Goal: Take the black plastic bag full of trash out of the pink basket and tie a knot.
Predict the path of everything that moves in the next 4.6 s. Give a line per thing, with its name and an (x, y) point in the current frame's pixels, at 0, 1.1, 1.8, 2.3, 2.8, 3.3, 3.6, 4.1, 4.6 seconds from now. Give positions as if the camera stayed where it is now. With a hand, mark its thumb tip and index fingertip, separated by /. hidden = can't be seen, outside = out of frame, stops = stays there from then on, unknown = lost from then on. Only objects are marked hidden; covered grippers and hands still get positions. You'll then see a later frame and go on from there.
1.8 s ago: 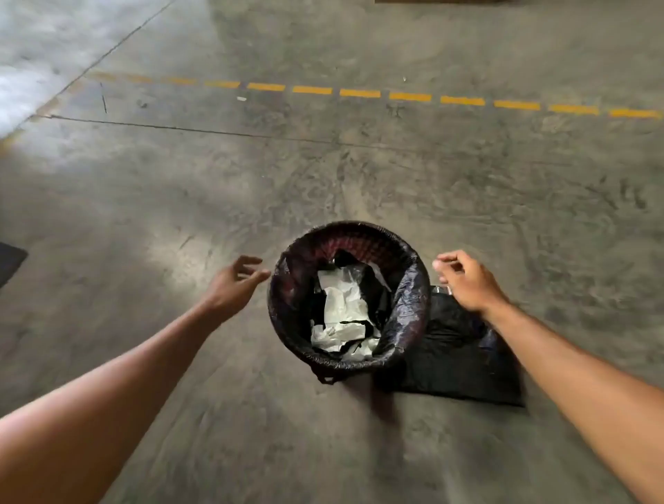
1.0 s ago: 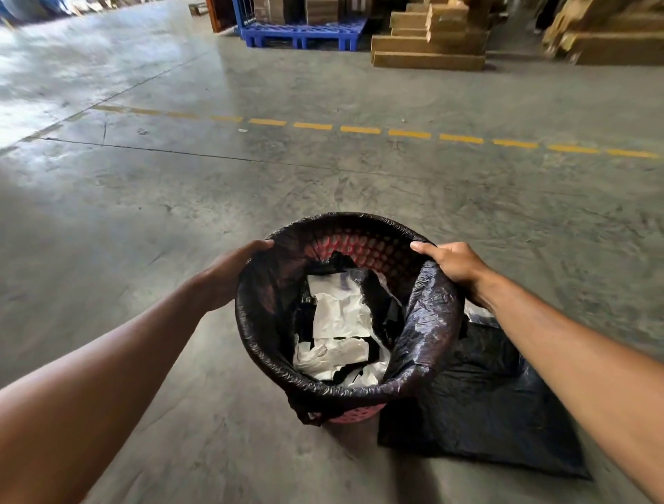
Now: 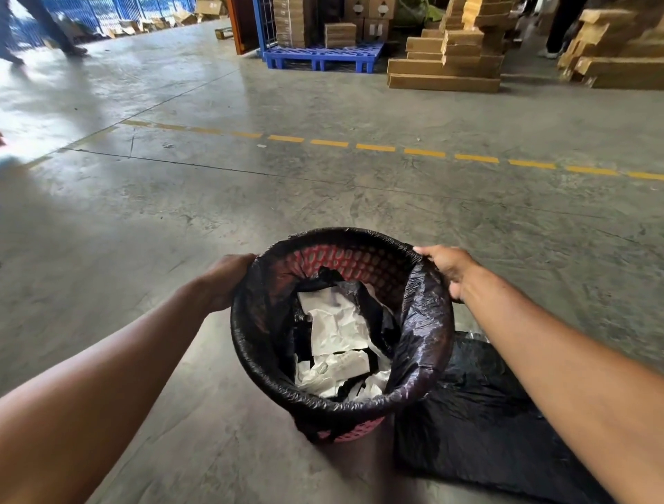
black bag filled with trash: (342, 330) (341, 329) (340, 348) (339, 329) (338, 321) (349, 319) (353, 330) (351, 330) (342, 337)
left hand: (259, 262)/(267, 274) (248, 270)/(243, 272) (203, 351)/(212, 333) (183, 226)/(185, 244) (242, 141)/(242, 152) (315, 192)/(322, 157) (406, 253)/(400, 210) (373, 215)/(383, 238) (354, 214)/(376, 220)
right hand: (405, 256)/(406, 263) (412, 252)/(418, 249) (459, 387)/(465, 368) (509, 245)/(504, 248) (468, 184)/(465, 187) (416, 158)/(416, 162) (377, 191)/(386, 193) (395, 212)/(391, 203) (373, 292)/(375, 290)

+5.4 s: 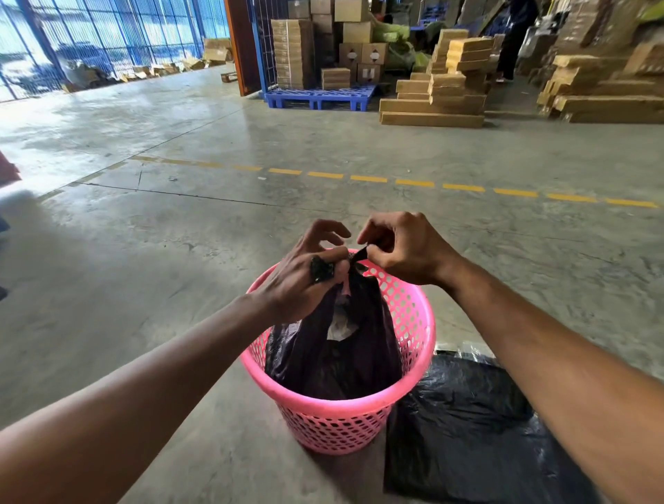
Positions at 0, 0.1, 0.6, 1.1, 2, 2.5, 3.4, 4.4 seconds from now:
left hand: (345, 261)/(347, 274) (342, 257)/(345, 274) (304, 296)/(302, 311) (318, 312)/(315, 309) (300, 316)/(282, 324) (349, 289)/(368, 295) (323, 273)/(346, 288) (337, 298)/(334, 298)
right hand: (369, 248)/(360, 244) (365, 261)/(368, 252) (378, 308)/(375, 296) (366, 311)/(359, 299) (390, 327)/(384, 326) (367, 277)/(364, 272) (371, 304)/(377, 300) (362, 298)/(365, 295)

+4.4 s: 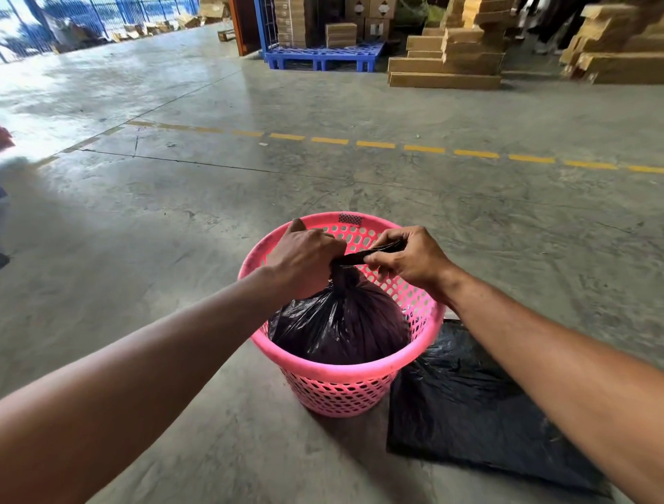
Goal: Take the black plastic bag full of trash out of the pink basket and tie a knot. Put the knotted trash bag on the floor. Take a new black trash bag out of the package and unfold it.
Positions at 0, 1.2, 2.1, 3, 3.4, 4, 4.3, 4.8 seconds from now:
black bag filled with trash: (340, 322) (338, 321) (311, 214) (190, 316) (198, 334) stops
pink plastic basket: (341, 315) (341, 315) (342, 333) (340, 308) (338, 314) stops
new empty black trash bag: (482, 407) (482, 407) (482, 407) (482, 407) (482, 407) (482, 407) (482, 394) (486, 392)
left hand: (342, 262)/(339, 262) (339, 288)/(337, 259) (260, 110)/(269, 103) (175, 275)/(166, 275) (244, 162)/(233, 145) (478, 408)/(455, 385) (412, 419)/(381, 401) (419, 412)/(412, 404)
right hand: (369, 263)/(372, 259) (414, 232)/(418, 223) (424, 258)/(420, 251) (422, 261)/(421, 253) (437, 235)/(438, 247) (582, 382)/(588, 391) (567, 444)/(590, 447) (605, 448)/(616, 451)

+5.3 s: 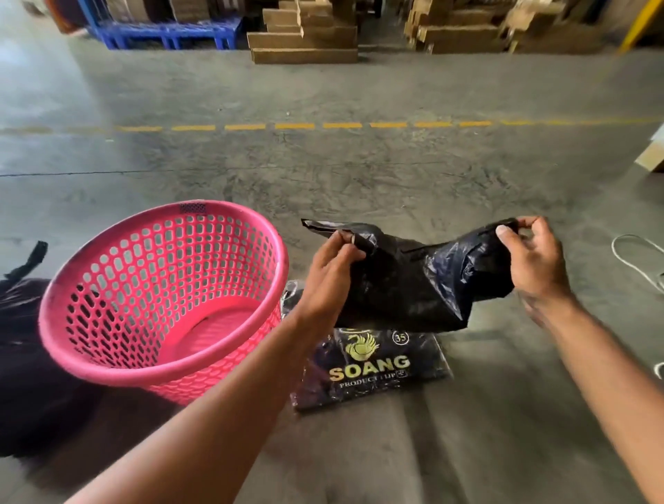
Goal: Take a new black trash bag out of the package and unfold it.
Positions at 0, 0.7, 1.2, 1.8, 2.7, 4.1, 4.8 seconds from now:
new empty black trash bag: (415, 276) (206, 51) (156, 190) (174, 252) (179, 284) (209, 336) (194, 329)
left hand: (362, 258)/(364, 254) outside (9, 101)/outside (45, 230)/(63, 202) (3, 310)/(16, 306) (62, 411)/(66, 383) (37, 414)/(8, 415)
right hand: (499, 228)/(505, 226) outside (179, 132)/(191, 139) (207, 199)/(207, 180) (257, 264)/(258, 249) (291, 347)/(280, 339) (317, 320)/(307, 304)

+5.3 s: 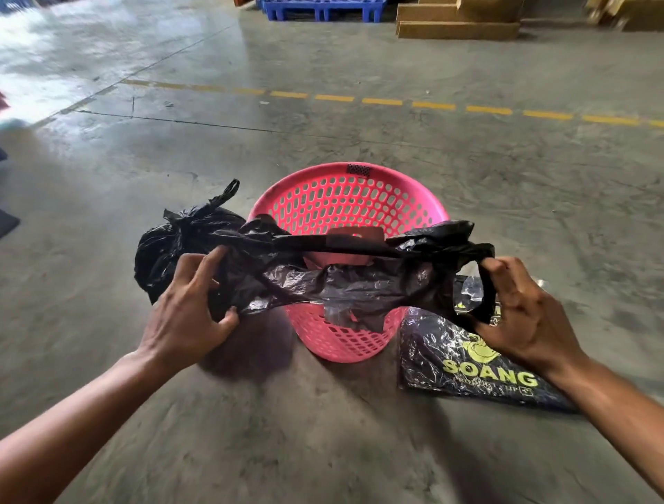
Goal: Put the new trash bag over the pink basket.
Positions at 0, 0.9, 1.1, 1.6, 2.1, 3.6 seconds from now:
new empty black trash bag: (348, 275) (351, 256) stops
left hand: (238, 316)/(224, 246) (239, 237)/(255, 197) (246, 199)/(261, 198) (267, 196)/(269, 191) (306, 202)/(306, 188) (273, 238)/(278, 244)
right hand: (459, 322)/(478, 264) (466, 221)/(454, 215) (446, 208)/(447, 219) (434, 201)/(442, 202) (402, 199)/(402, 187) (446, 228)/(428, 234)

